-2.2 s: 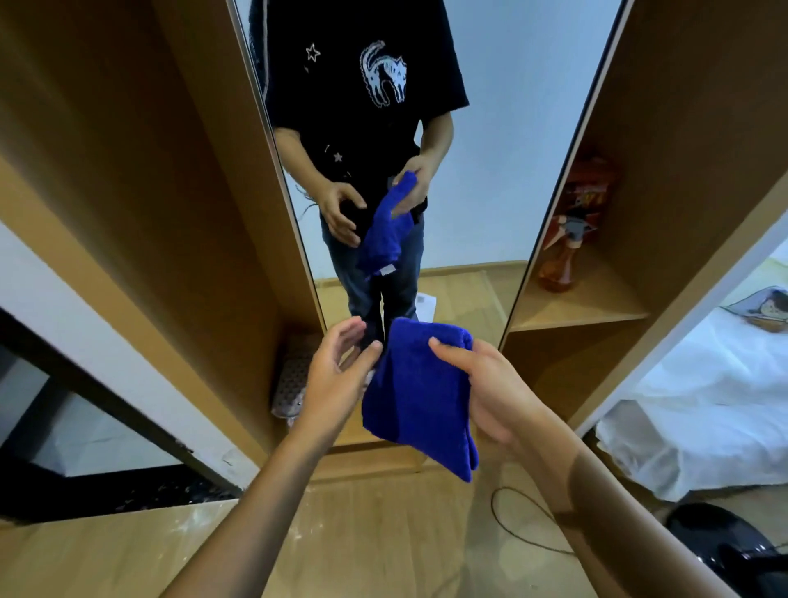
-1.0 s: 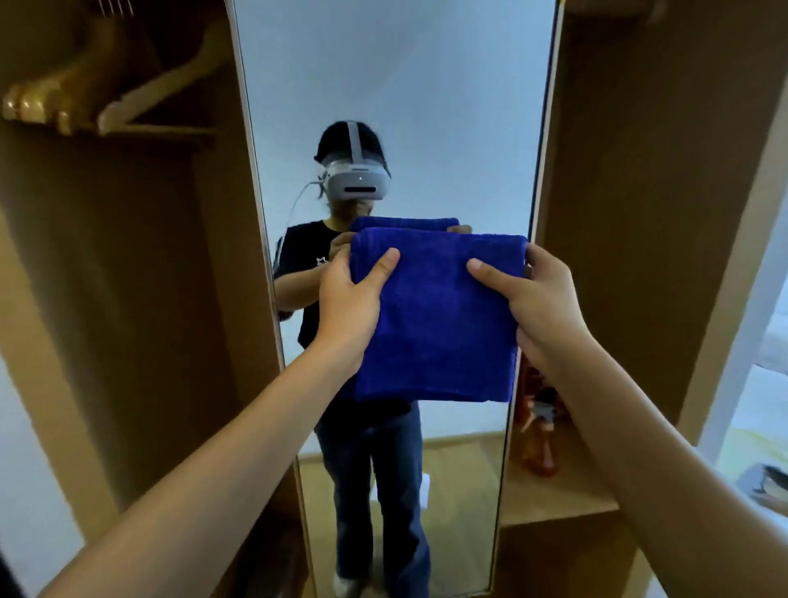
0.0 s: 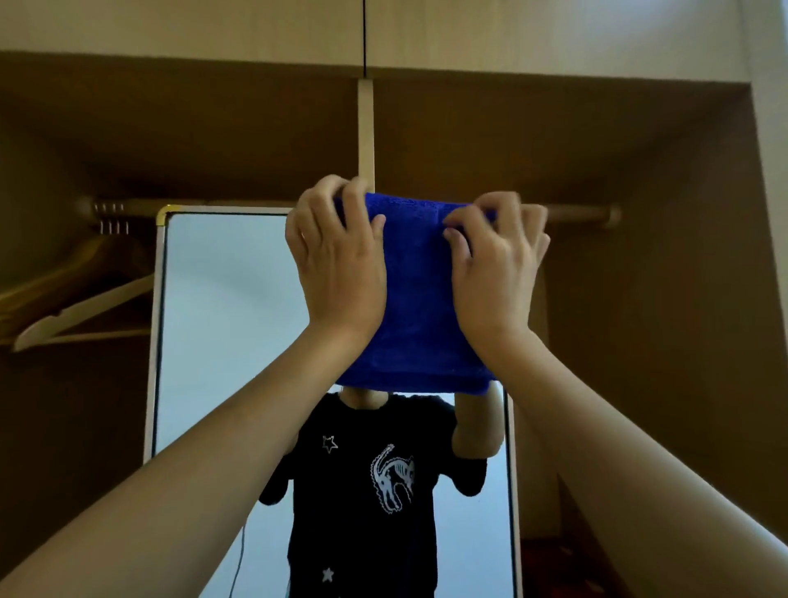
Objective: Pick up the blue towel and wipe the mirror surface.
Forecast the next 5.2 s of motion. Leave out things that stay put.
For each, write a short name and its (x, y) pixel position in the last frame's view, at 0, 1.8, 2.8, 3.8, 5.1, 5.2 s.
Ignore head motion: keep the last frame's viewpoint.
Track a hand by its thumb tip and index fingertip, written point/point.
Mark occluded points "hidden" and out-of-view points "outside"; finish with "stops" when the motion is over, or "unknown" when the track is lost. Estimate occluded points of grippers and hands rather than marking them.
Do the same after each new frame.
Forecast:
folded blue towel: (419, 293) (421, 331) (297, 301) (233, 402) (346, 479) (368, 479)
left hand: (373, 216)/(359, 193) (149, 358)/(181, 363) (150, 359)/(191, 368) (110, 344)/(185, 342) (161, 390)/(166, 371) (162, 391)/(165, 371)
right hand: (456, 230)/(456, 215) (389, 307)/(407, 250) (259, 280)/(282, 223) (192, 385)/(209, 321) (310, 458)/(332, 397) (332, 458)/(355, 395)

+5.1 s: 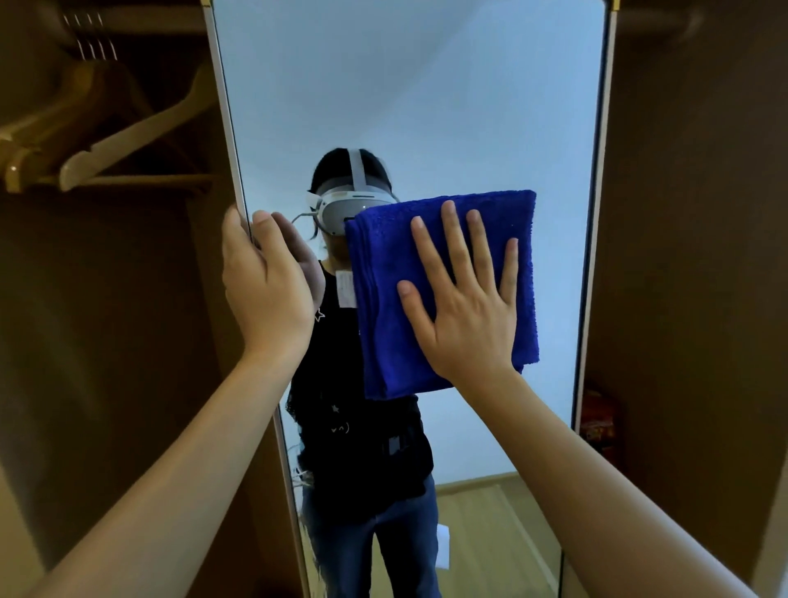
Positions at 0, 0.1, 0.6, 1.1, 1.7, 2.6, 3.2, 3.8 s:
folded blue towel: (446, 292) (466, 291) (527, 302) (527, 365) (531, 394) (488, 425) (384, 447) (372, 536)
left hand: (257, 211)/(243, 200) (259, 211)/(242, 200) (265, 249)/(250, 240) (292, 351)/(267, 333) (289, 399)/(272, 386) (299, 467)/(286, 442) (288, 473)/(315, 460) (269, 478)/(307, 456)
right hand: (408, 277)/(424, 218) (428, 276)/(447, 216) (488, 286)/(512, 226) (485, 357)/(504, 302) (488, 385)/(508, 334) (448, 413)/(469, 362) (344, 443)/(355, 388) (328, 530)/(341, 484)

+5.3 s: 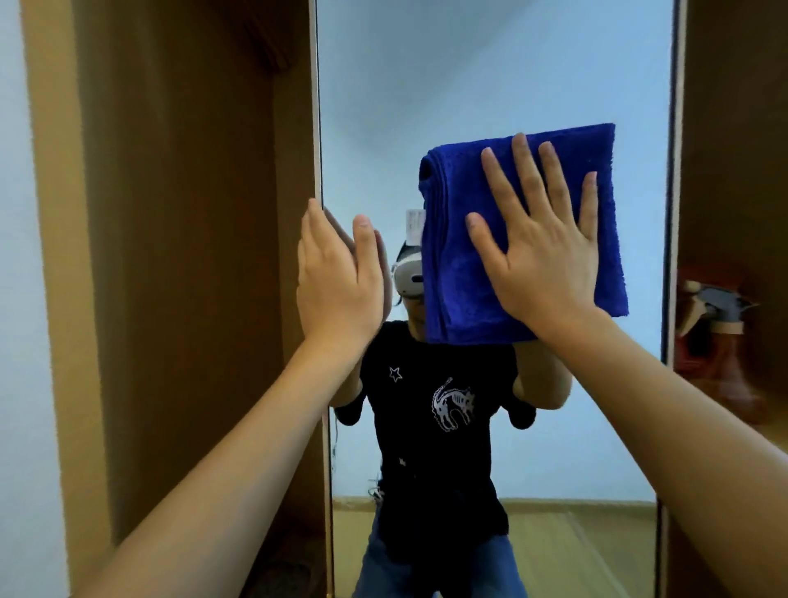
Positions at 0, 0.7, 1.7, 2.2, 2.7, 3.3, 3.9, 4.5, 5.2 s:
folded blue towel: (524, 234) (579, 289) (562, 472) (543, 528) (533, 522) (418, 496) (414, 555) (515, 561) (577, 523)
left hand: (360, 214)/(313, 192) (397, 300)/(336, 247) (382, 417)/(334, 368) (373, 467)/(329, 415) (363, 463)/(317, 419) (348, 462)/(337, 425) (346, 468)/(323, 436) (370, 475)/(321, 439) (531, 513)/(532, 456)
right hand: (478, 215)/(496, 149) (538, 261)/(565, 198) (516, 444)/(542, 389) (500, 501)/(523, 449) (487, 497)/(512, 444) (376, 473)/(399, 420) (373, 536)/(390, 481) (471, 538)/(495, 487) (572, 503)/(598, 450)

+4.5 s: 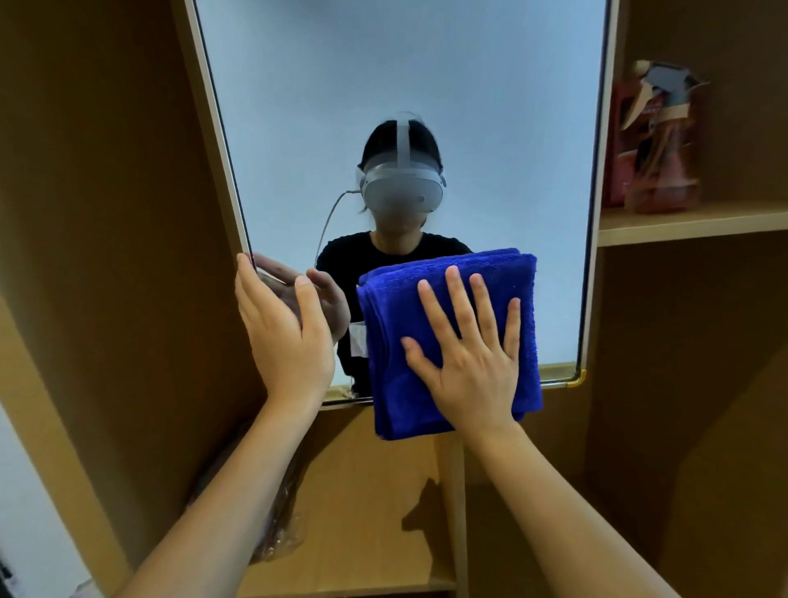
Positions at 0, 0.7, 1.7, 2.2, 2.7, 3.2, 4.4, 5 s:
folded blue towel: (451, 342) (508, 295) (508, 355) (494, 355) (457, 370) (391, 373) (520, 356) (493, 356)
left hand: (297, 275)/(241, 251) (464, 293)/(464, 238) (474, 394)/(487, 323) (459, 398)/(470, 333) (271, 317)/(287, 311) (256, 319)/(287, 317) (256, 322)/(248, 311) (263, 320)/(276, 315)
right hand: (410, 332)/(430, 277) (504, 280)/(530, 223) (526, 401)/(534, 321) (506, 392)/(495, 332) (466, 409)/(422, 361) (354, 428)/(352, 350) (482, 400)/(479, 333) (451, 406)/(446, 332)

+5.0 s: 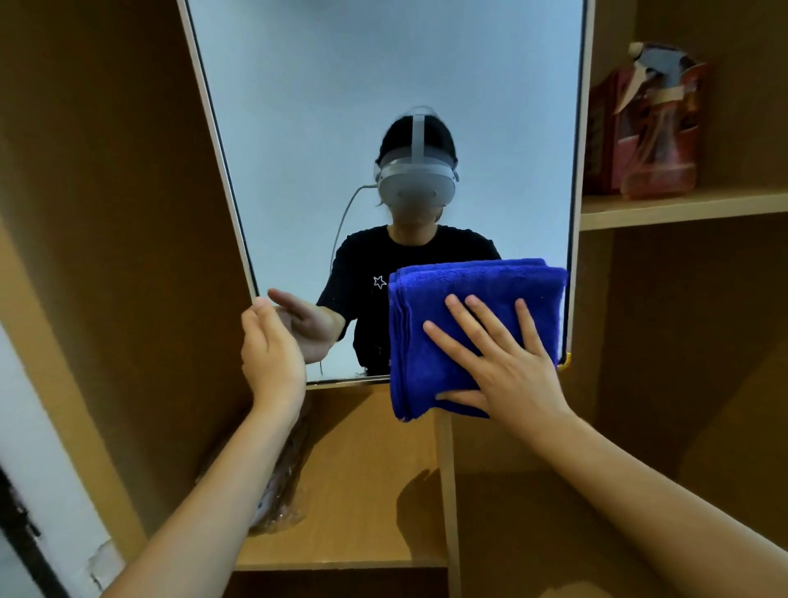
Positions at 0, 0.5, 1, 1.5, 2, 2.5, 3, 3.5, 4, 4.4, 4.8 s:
folded blue towel: (477, 338) (342, 343) (356, 358) (348, 365) (284, 193) outside outside outside outside outside outside
left hand: (256, 300)/(271, 297) (234, 300)/(286, 294) (307, 326)/(260, 305) (309, 299)/(297, 298) (216, 107)/(209, 100) outside outside outside outside outside outside
right hand: (436, 385)/(431, 313) (331, 389)/(302, 325) (373, 379)/(329, 336) (380, 337)/(389, 280) (341, 184)/(354, 149) outside outside outside outside outside outside

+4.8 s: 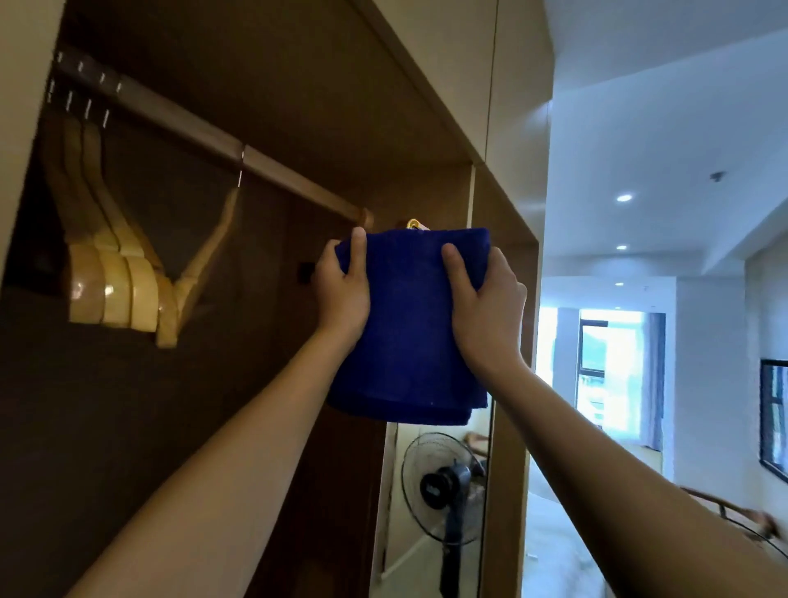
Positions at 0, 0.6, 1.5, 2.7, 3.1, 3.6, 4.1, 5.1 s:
folded blue towel: (410, 325) (397, 450) outside outside outside outside outside outside
left hand: (356, 228)/(369, 251) (344, 352)/(359, 374) (328, 554)/(336, 561) outside outside outside outside outside
right hand: (453, 247)/(453, 258) (439, 380)/(441, 384) (411, 585)/(420, 592) outside outside outside outside outside

